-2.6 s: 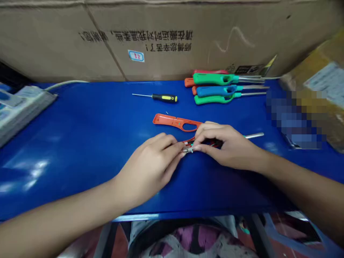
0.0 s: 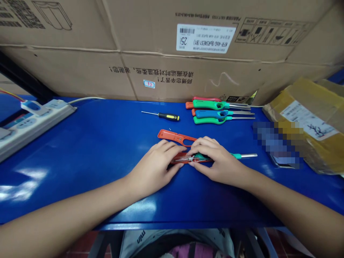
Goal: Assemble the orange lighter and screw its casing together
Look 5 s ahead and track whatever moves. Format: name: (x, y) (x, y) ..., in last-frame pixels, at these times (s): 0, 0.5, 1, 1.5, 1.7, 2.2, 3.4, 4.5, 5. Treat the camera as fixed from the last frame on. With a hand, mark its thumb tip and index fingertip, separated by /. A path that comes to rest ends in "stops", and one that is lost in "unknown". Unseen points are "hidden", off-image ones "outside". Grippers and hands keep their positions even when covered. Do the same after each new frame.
left hand: (184, 162)/(188, 153) (182, 164)/(189, 154) (174, 158)/(184, 149) (178, 155)/(188, 151) (181, 159)/(195, 159) (185, 162)/(192, 160) (182, 165)/(192, 160) (182, 158)/(188, 154) (180, 159)/(183, 155)
right hand: (193, 161)/(188, 159) (191, 161)/(188, 160) (198, 151)/(193, 148) (199, 159)/(196, 150) (197, 160)/(195, 151) (199, 162)/(195, 153) (202, 158)/(194, 152) (206, 156)/(204, 152) (203, 157)/(204, 155)

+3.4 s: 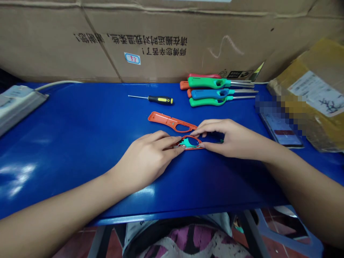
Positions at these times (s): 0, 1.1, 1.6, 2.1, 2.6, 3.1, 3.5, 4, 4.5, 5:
orange lighter body with green trigger and metal nozzle: (189, 144) (190, 143) (188, 144) (189, 147) (188, 147) (188, 148) (186, 154) (188, 155) stops
left hand: (176, 154)/(187, 148) (175, 147)/(183, 141) (174, 148)/(178, 143) (174, 149)/(179, 143) (165, 157)/(176, 147) (163, 156)/(175, 148) (167, 156)/(178, 152) (167, 161)/(180, 153) (166, 171)/(179, 156) (171, 163)/(181, 155)
right hand: (198, 146)/(189, 140) (204, 142)/(201, 138) (200, 144)/(202, 141) (200, 144)/(203, 141) (200, 144)/(202, 141) (196, 139)/(193, 132) (183, 162)/(175, 158) (181, 162)/(176, 158) (182, 163)/(180, 159) (182, 162)/(178, 161)

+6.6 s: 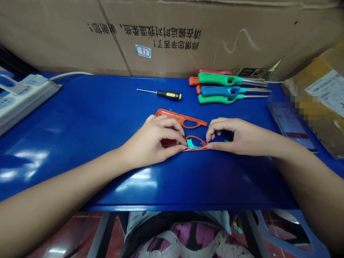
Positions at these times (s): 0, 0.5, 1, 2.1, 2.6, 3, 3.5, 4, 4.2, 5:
left hand: (186, 147)/(187, 147) (189, 155)/(193, 152) (186, 151)/(191, 150) (187, 153)/(191, 151) (186, 154)/(190, 154) (181, 141)/(188, 141) (172, 141)/(181, 138) (176, 148)/(181, 142) (177, 148)/(182, 141) (179, 150)/(196, 146)
right hand: (208, 147)/(209, 144) (207, 147)/(209, 144) (198, 148)/(201, 141) (198, 146)/(201, 144) (197, 145)/(201, 145) (205, 134)/(204, 132) (204, 145)/(207, 144) (204, 145)/(210, 144) (203, 139)/(205, 141) (198, 142)/(200, 139)

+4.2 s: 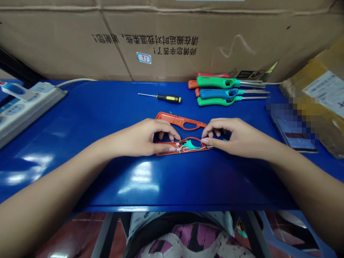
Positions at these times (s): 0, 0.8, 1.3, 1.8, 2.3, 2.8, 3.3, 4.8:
orange lighter casing half: (180, 121) (180, 121) (180, 121) (181, 122) (189, 122) (184, 139) (185, 141) (185, 142)
left hand: (177, 150)/(182, 143) (179, 151)/(196, 147) (178, 146)/(195, 143) (171, 123)/(165, 116) (180, 130)/(184, 124) (173, 147)/(178, 140) (171, 148)/(177, 141) (172, 150)/(179, 141)
right hand: (202, 141)/(204, 142) (198, 144)/(200, 140) (206, 145)/(208, 139) (204, 124)/(205, 124) (221, 124)/(222, 122) (197, 148)/(192, 135) (196, 149)/(192, 139) (200, 148)/(191, 141)

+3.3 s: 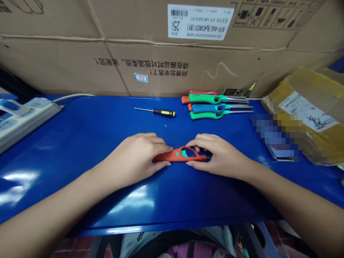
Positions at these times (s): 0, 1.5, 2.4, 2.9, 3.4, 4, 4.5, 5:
orange lighter body with green trigger and metal nozzle: (185, 157) (185, 158) (186, 151) (188, 148) (191, 139) (191, 154) (187, 148) (188, 148)
orange lighter casing half: (179, 154) (179, 156) (181, 148) (182, 146) (184, 136) (184, 153) (181, 145) (183, 146)
left hand: (166, 161)/(172, 154) (167, 164)/(174, 154) (173, 155)/(175, 146) (172, 152)/(172, 149) (174, 146)/(175, 139) (178, 162)/(184, 152) (178, 138)/(183, 138) (177, 156)/(182, 142)
right hand: (190, 161)/(186, 151) (193, 160)/(185, 154) (193, 154)/(186, 145) (196, 150)/(192, 141) (206, 139)/(205, 136) (192, 158)/(186, 147) (194, 153)/(187, 138) (195, 150)/(190, 139)

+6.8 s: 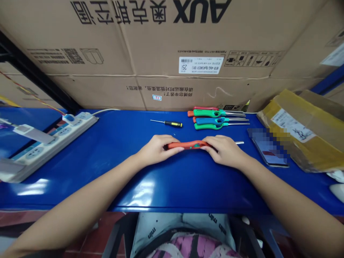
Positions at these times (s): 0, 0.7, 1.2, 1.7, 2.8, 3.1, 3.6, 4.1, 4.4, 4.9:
orange lighter body with green trigger and metal nozzle: (193, 147) (190, 150) (196, 150) (194, 152) (200, 156) stops
orange lighter casing half: (188, 144) (185, 148) (191, 148) (189, 150) (193, 156) stops
black and yellow screwdriver: (169, 123) (169, 123) (169, 123) (169, 123) (169, 123) (170, 123) (211, 131) (208, 134) stops
tiny silver screw: (174, 134) (174, 134) (174, 134) (174, 134) hidden hidden (180, 150) (182, 152) stops
left hand: (183, 150)/(182, 147) (186, 152)/(185, 152) (186, 144)/(188, 143) (182, 145)/(176, 158) (179, 133)/(174, 134) (179, 139)/(176, 136) (183, 149)/(180, 145) (185, 154)/(184, 146) stops
right hand: (201, 147)/(200, 147) (190, 151)/(189, 152) (193, 155)/(191, 144) (195, 149)/(198, 152) (183, 126)/(183, 121) (174, 125)/(175, 123) (225, 113)/(217, 121) (217, 122)/(218, 124) (218, 123)/(218, 126) (219, 123)/(221, 125)

